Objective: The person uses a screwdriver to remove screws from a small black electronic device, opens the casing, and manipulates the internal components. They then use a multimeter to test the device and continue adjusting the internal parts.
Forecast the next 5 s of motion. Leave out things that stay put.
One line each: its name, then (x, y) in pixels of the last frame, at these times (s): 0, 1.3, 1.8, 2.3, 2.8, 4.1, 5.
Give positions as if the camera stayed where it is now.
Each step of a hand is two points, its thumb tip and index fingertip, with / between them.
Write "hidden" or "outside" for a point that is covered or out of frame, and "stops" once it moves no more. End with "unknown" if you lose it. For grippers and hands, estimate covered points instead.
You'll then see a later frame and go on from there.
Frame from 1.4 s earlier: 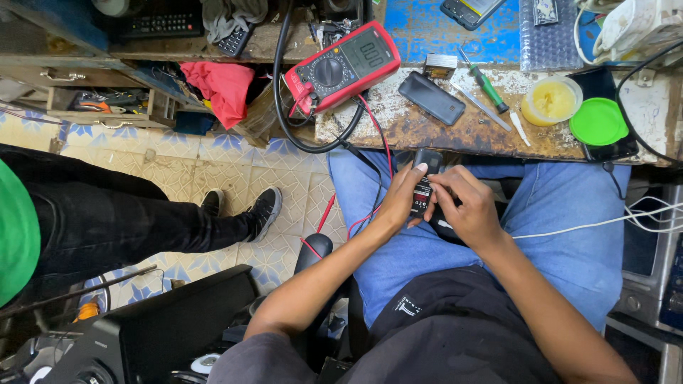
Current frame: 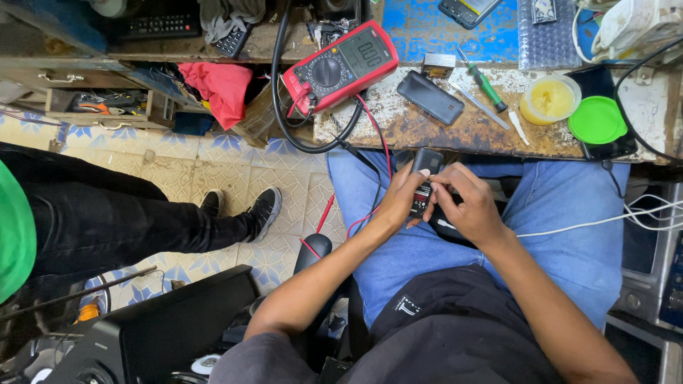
left hand: (430, 177)/(440, 178) (421, 163)/(438, 169) (420, 168)/(442, 178) (422, 169)/(444, 180) (425, 171)/(448, 189) (440, 181)/(450, 190) (434, 179)/(450, 181)

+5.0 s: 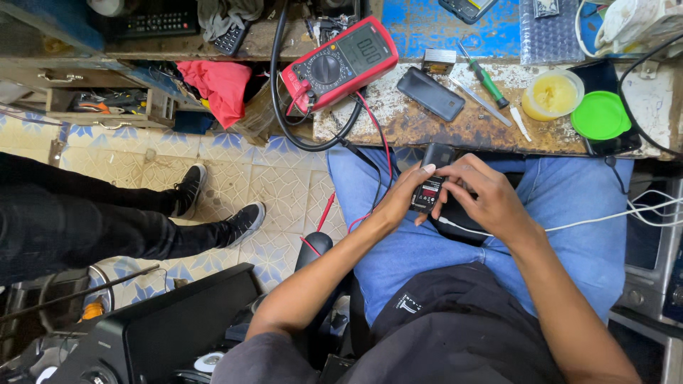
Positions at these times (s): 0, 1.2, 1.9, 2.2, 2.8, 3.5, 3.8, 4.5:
left hand: (434, 176)/(451, 178) (443, 179)/(452, 184) (443, 184)/(451, 189) (441, 188)/(452, 185) (438, 190)/(455, 175) (444, 200)/(463, 186) (444, 202)/(461, 189) (445, 204)/(463, 192)
right hand: (446, 188)/(437, 177) (460, 181)/(457, 177) (459, 182)/(456, 178) (452, 186)/(451, 180) (457, 181)/(455, 177) (450, 190)/(444, 186) stops

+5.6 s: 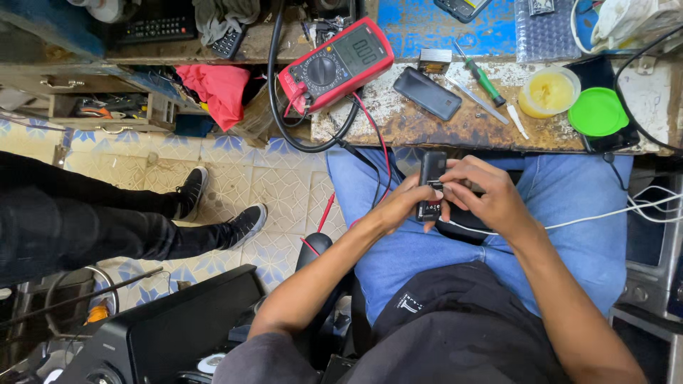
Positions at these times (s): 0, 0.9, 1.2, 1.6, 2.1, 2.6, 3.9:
small black mobile phone with exposed battery: (430, 186) (422, 183) (421, 183) (423, 184) (424, 180) (429, 186) (409, 165)
left hand: (444, 201)/(460, 185) (438, 179)/(448, 184) (439, 177)/(445, 185) (439, 175)/(453, 186) (428, 166)/(455, 184) (432, 171)/(457, 195) (394, 149)/(439, 165)
right hand: (448, 189)/(441, 182) (439, 191)/(438, 182) (437, 192)/(433, 181) (440, 193)/(435, 183) (455, 184)/(467, 161) (443, 188)/(431, 167) (443, 144)/(443, 122)

